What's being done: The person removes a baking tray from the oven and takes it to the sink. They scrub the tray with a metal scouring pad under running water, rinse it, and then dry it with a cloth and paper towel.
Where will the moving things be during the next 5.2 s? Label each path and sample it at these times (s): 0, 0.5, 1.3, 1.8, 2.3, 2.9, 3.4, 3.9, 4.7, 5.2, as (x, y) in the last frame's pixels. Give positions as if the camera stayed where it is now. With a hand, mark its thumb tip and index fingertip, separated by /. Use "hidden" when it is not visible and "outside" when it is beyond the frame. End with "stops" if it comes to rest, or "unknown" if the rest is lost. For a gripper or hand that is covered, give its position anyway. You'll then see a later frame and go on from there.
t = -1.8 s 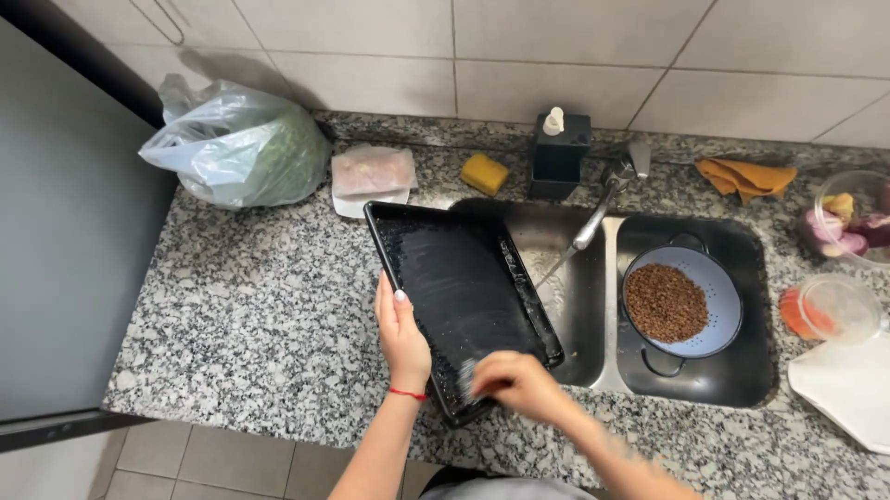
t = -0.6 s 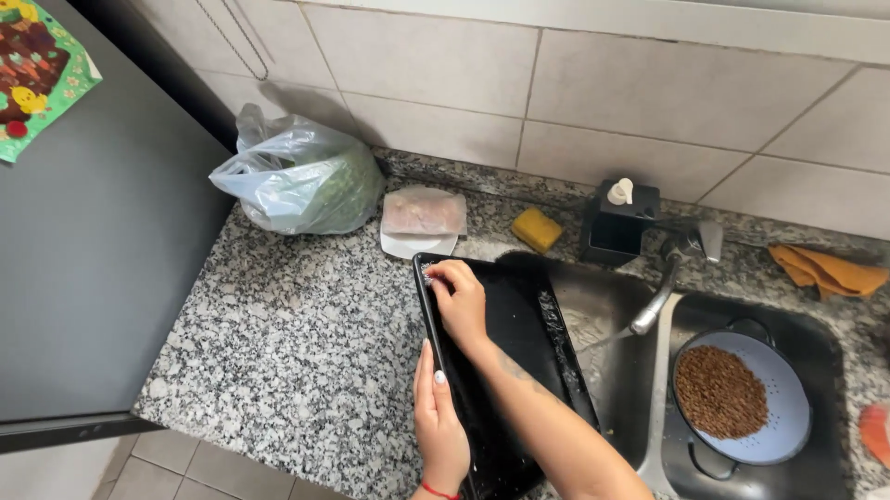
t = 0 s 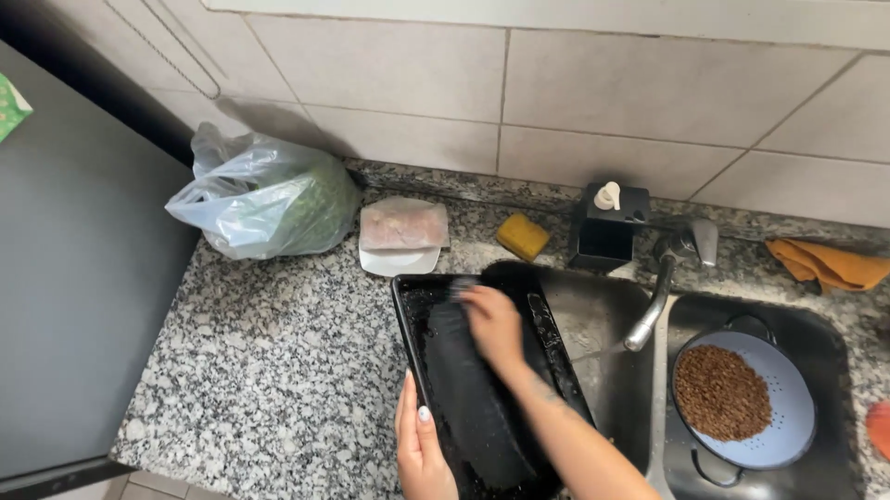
black baking tray: (489, 386) (489, 388) (499, 406) (493, 423) (569, 472) (615, 499) outside outside (650, 473) (731, 485)
metal scouring pad: (463, 289) (509, 326) (538, 394) hidden hidden hidden hidden hidden hidden hidden
left hand: (422, 413)/(409, 378) (420, 409)/(407, 376) (439, 413)/(412, 377) outside/(385, 447) outside/(414, 453) (473, 420)/(503, 387) (447, 352)/(496, 380) (522, 387)/(527, 360) (545, 319)/(550, 314) (555, 334)/(567, 343)
right hand: (470, 305)/(461, 296) (514, 342)/(505, 323) (546, 410)/(537, 397) (575, 347)/(580, 342) (675, 408)/(679, 387) outside outside outside outside outside

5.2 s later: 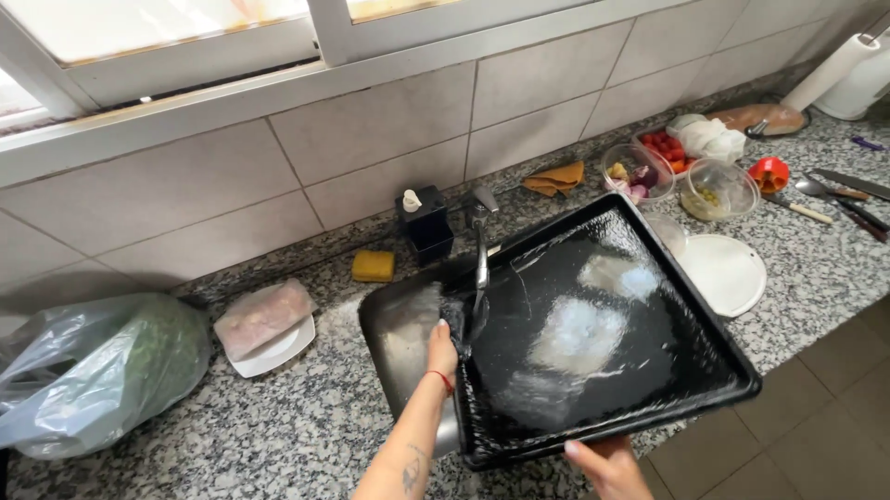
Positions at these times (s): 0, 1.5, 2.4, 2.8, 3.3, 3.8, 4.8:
black baking tray: (591, 333) (534, 366) (604, 320) (612, 320) (526, 376) (511, 395) (586, 364)
left hand: (441, 322)/(454, 324) (435, 291)/(435, 285) (490, 350)/(491, 341) (503, 325)/(476, 310) (601, 364)/(594, 322) (513, 336)/(506, 293) (442, 367)/(446, 362)
right hand: (578, 436)/(594, 407) (621, 419)/(623, 405) (639, 416)/(652, 402) (638, 422)/(655, 409) (617, 461)/(621, 439) (607, 462)/(604, 444) (654, 441)/(663, 421)

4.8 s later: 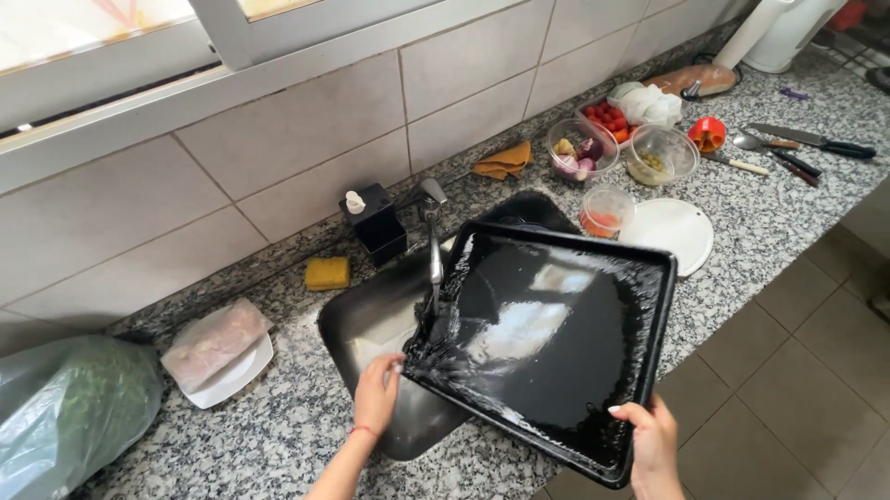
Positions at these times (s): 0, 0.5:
black baking tray: (545, 344) (583, 298)
left hand: (405, 369)/(410, 362) (466, 344)/(473, 317)
right hand: (614, 411)/(622, 390) (634, 405)/(656, 373)

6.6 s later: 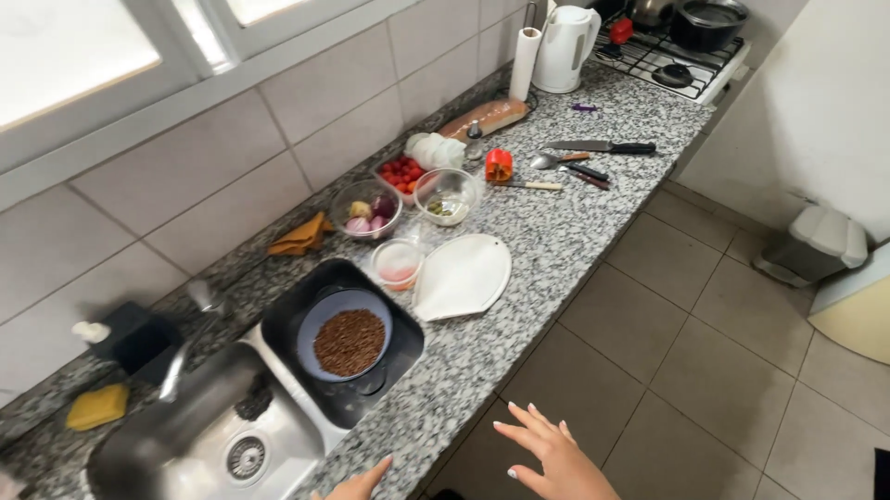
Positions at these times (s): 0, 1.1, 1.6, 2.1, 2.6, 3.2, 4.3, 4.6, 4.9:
orange cloth: (300, 235) (300, 235) (289, 234) (285, 309) outside outside outside outside outside
left hand: (395, 495)/(387, 457) (446, 264)/(443, 257) (308, 254)/(291, 243) (296, 333)/(274, 326) outside outside outside outside outside
right hand: (514, 467)/(495, 426) (564, 290)/(546, 293) unknown

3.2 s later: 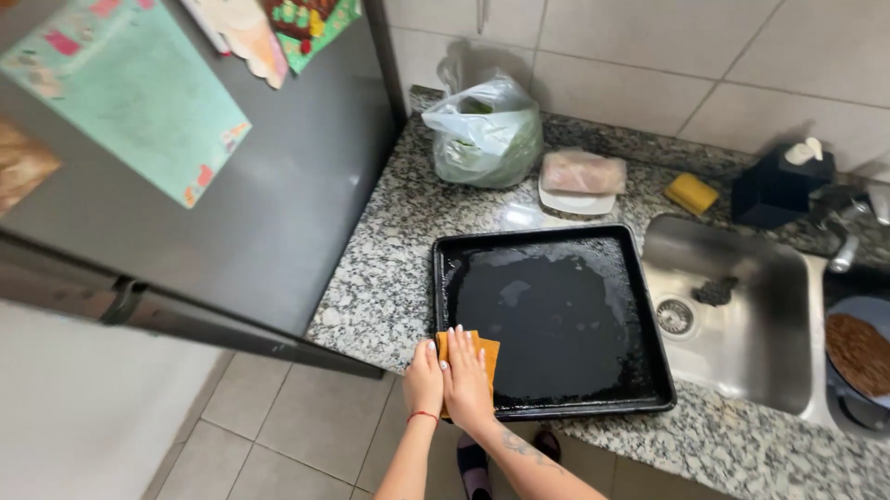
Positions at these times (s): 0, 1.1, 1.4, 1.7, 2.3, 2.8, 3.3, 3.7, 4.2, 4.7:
black baking tray: (549, 322) (544, 340) (544, 339) (545, 335) (551, 336) (549, 334) (547, 332) (544, 345) (543, 350) (535, 353)
orange cloth: (473, 364) (463, 325) (538, 303) (563, 287) (444, 292) (461, 274) (455, 290) (598, 263) (614, 298) (595, 278)
left hand: (430, 347)/(436, 345) (429, 328)/(430, 332) (428, 329)/(429, 338) (425, 329)/(431, 336) (429, 328)/(430, 339) (431, 326)/(429, 338) stops
right hand: (444, 361)/(450, 330) (454, 335)/(439, 325) (539, 317)/(511, 288) (564, 295)/(557, 283) (434, 289)/(425, 279) (475, 299)/(449, 278) (440, 313)/(429, 292) (600, 284)/(589, 250) (614, 319)/(611, 295) (598, 296)/(586, 279)

